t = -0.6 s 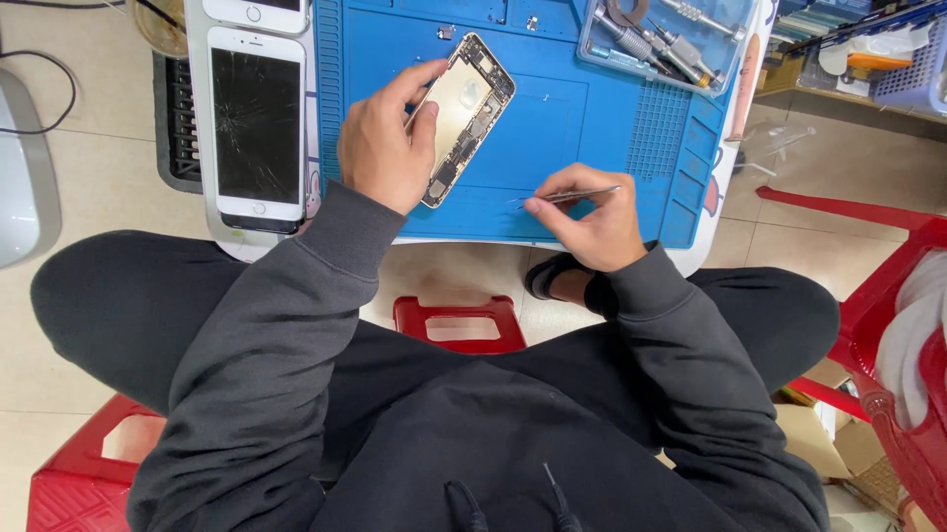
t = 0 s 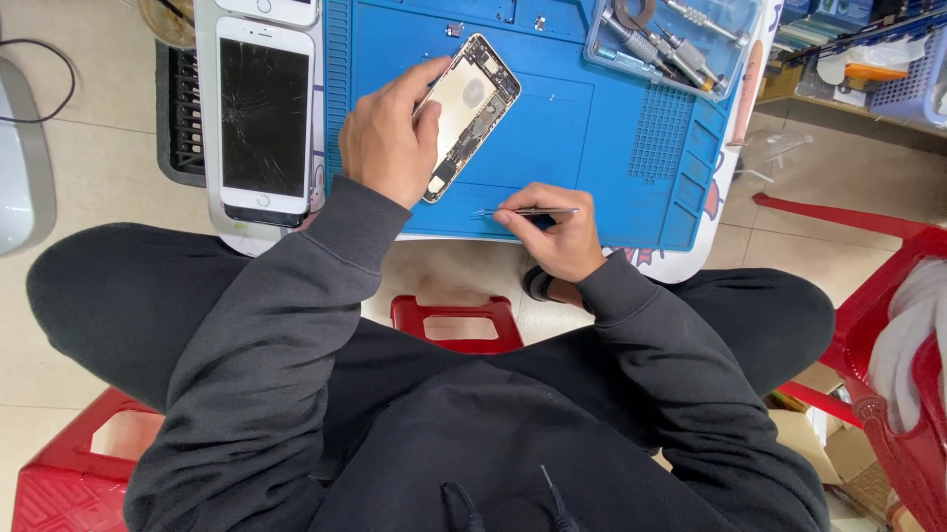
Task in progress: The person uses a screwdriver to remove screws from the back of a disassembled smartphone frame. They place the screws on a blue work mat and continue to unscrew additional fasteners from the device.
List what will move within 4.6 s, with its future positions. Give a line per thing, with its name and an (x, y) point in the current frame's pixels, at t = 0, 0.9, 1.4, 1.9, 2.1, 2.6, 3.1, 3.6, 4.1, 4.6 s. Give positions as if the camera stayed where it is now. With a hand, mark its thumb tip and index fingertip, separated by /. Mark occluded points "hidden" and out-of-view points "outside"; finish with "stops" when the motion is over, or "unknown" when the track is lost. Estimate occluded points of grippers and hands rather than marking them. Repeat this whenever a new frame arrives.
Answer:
opened gold smartphone frame: (462, 118) (465, 117) (469, 123) (486, 132) (480, 138) (476, 144) (479, 153) stops
metal tweezers: (531, 211) (517, 218) (617, 143) (625, 128) (623, 135) (609, 156) (596, 155) stops
left hand: (431, 104)/(444, 59) (432, 103)/(445, 59) (471, 129)/(458, 64) (499, 145)/(487, 90) (496, 148)/(481, 99) (485, 143)/(478, 109) (483, 134)/(486, 132) (436, 208)/(437, 201) (308, 387)/(233, 362) (265, 393)/(214, 375)
right hand: (498, 211)/(501, 216) (486, 222)/(488, 221) (591, 136)/(586, 140) (607, 124)/(604, 130) (617, 140)/(618, 130) (611, 170)/(619, 137) (600, 171)/(603, 147) (619, 272)/(612, 269) (485, 273)/(489, 262) (473, 268)/(484, 235)

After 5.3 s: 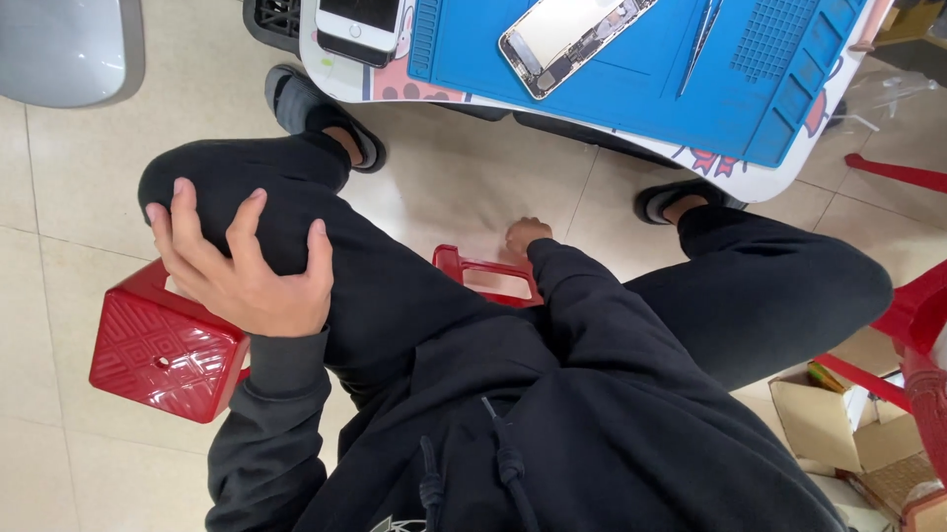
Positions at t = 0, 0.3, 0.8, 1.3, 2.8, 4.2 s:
opened gold smartphone frame: (579, 21) (579, 21) (579, 21) (579, 21) (579, 21) (567, 39)
left hand: (310, 213)/(262, 194) (380, 324)/(363, 283) (367, 301)/(383, 289) (381, 260)/(382, 264) (380, 300)/(365, 309) (550, 2)/outside
right hand: (515, 239)/(514, 241) (536, 195)/(532, 194) (547, 189)/(545, 191) (535, 184)/(536, 183) (477, 203)/(475, 198) (709, 24)/(725, 45)

